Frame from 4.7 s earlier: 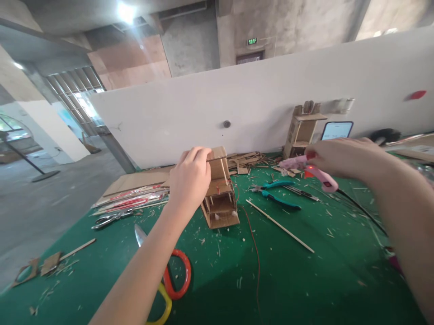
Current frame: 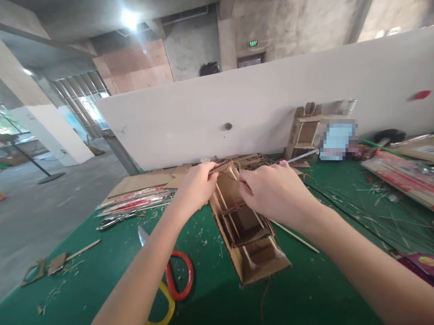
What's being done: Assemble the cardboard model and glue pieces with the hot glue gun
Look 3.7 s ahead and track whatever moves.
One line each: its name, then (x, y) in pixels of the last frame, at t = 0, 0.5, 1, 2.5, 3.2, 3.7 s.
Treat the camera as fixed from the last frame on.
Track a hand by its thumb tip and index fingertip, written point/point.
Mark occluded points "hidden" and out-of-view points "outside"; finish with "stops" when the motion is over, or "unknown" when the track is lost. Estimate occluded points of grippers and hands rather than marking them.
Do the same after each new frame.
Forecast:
cardboard elevator model: (245, 226) (246, 226) (250, 226) (248, 224) (230, 202) (218, 199)
left hand: (216, 173)/(224, 171) (217, 173)/(223, 175) (221, 171)/(225, 179) (222, 169)/(230, 163) (203, 166)/(205, 168) (190, 161)/(192, 156)
right hand: (246, 182)/(253, 191) (245, 182)/(247, 189) (244, 188)/(242, 191) (243, 182)/(240, 186) (268, 166)/(280, 179) unknown

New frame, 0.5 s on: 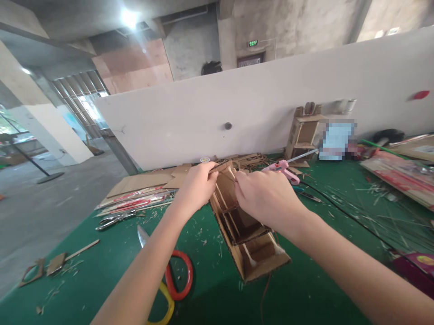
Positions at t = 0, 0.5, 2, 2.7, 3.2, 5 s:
cardboard elevator model: (245, 226) (250, 225) (248, 224) (230, 201) (218, 199) (208, 193)
red string: (264, 294) (264, 294) (264, 294) (264, 294) hidden (270, 150)
left hand: (216, 173)/(223, 174) (221, 171)/(225, 178) (222, 168)/(230, 162) (203, 165)/(205, 168) (190, 160)/(192, 156) (194, 159)/(204, 152)
right hand: (245, 182)/(247, 188) (244, 187)/(242, 190) (243, 181)/(240, 185) (268, 165)/(280, 178) unknown

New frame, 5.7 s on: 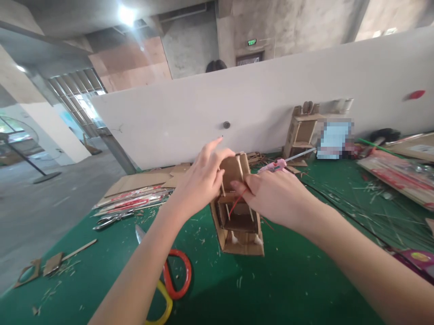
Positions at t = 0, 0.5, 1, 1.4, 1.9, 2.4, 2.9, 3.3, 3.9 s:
cardboard elevator model: (237, 206) (240, 205) (238, 202) (238, 202) (240, 205) (242, 212) (244, 212) (246, 211) (241, 208)
red string: (235, 203) (241, 185) (270, 223) (271, 221) (232, 171) (231, 168) (229, 163) (227, 160) (210, 163)
left hand: (219, 171)/(232, 158) (237, 180)/(235, 191) (233, 175)/(235, 182) (229, 172)/(225, 177) (218, 162)/(219, 152) (221, 163)/(221, 153) (222, 164)/(223, 154) (225, 159)/(222, 149) (227, 162)/(227, 165)
right hand: (240, 183)/(251, 189) (249, 183)/(260, 192) (239, 178)/(232, 181) (239, 171)/(236, 177) (237, 172)/(238, 181) (238, 170)/(239, 181) (239, 169)/(237, 177) (238, 167)/(237, 174) (232, 173)/(234, 183)

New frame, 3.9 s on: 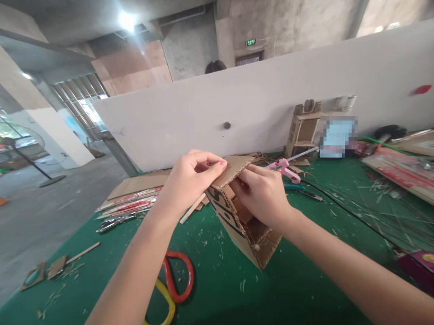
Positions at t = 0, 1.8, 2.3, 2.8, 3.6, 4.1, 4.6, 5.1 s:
cardboard elevator model: (243, 209) (253, 204) (273, 216) (287, 214) (277, 223) (255, 216) (243, 216) (243, 218)
red string: (209, 165) hidden (176, 190) (198, 217) (253, 187) (240, 203) (259, 217) (260, 214)
right hand: (233, 174)/(235, 185) (249, 152)/(244, 160) (279, 167)/(250, 164) (283, 184)/(256, 169) (284, 174)/(250, 162) (257, 198)/(233, 171) (261, 188)/(230, 181) (261, 172)/(262, 177)

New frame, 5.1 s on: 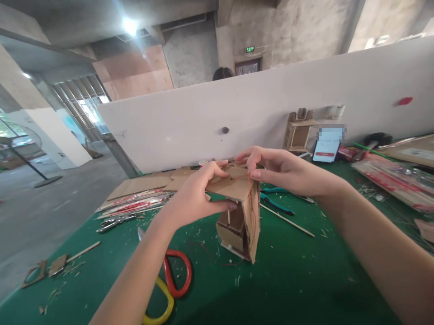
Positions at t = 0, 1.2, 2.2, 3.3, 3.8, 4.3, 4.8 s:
cardboard elevator model: (237, 215) (241, 216) (239, 215) (237, 212) (219, 187) (223, 175) (228, 174)
red string: (252, 212) (259, 196) (250, 184) (256, 217) (252, 233) stops
left hand: (237, 206)/(229, 181) (240, 205)/(238, 179) (239, 217)/(237, 164) (230, 200)/(229, 167) (209, 172)/(209, 157) (217, 163)/(216, 148) (223, 159)/(222, 147)
right hand: (253, 176)/(254, 179) (251, 149)/(253, 158) (250, 148)/(251, 158) (258, 143)/(243, 154) (250, 179)/(247, 176) (250, 216)/(249, 207) (255, 206)/(254, 198)

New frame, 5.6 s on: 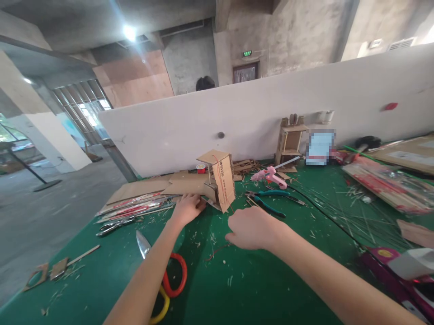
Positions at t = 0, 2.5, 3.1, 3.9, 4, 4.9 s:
red and yellow scissors: (161, 274) (161, 274) (181, 258) (236, 233) stops
round cardboard disc: hidden (137, 224) (151, 206) (185, 176) (194, 179) (212, 188)
left hand: (204, 204)/(202, 204) (149, 221)/(140, 229) (168, 193)/(164, 195) (195, 173)/(187, 168) (194, 172)/(186, 171) (213, 181)/(207, 185)
right hand: (232, 234)/(240, 234) (223, 246)/(221, 242) (196, 315)/(190, 276) (228, 250)/(223, 234) (228, 249)/(222, 233) (233, 241)/(224, 236)

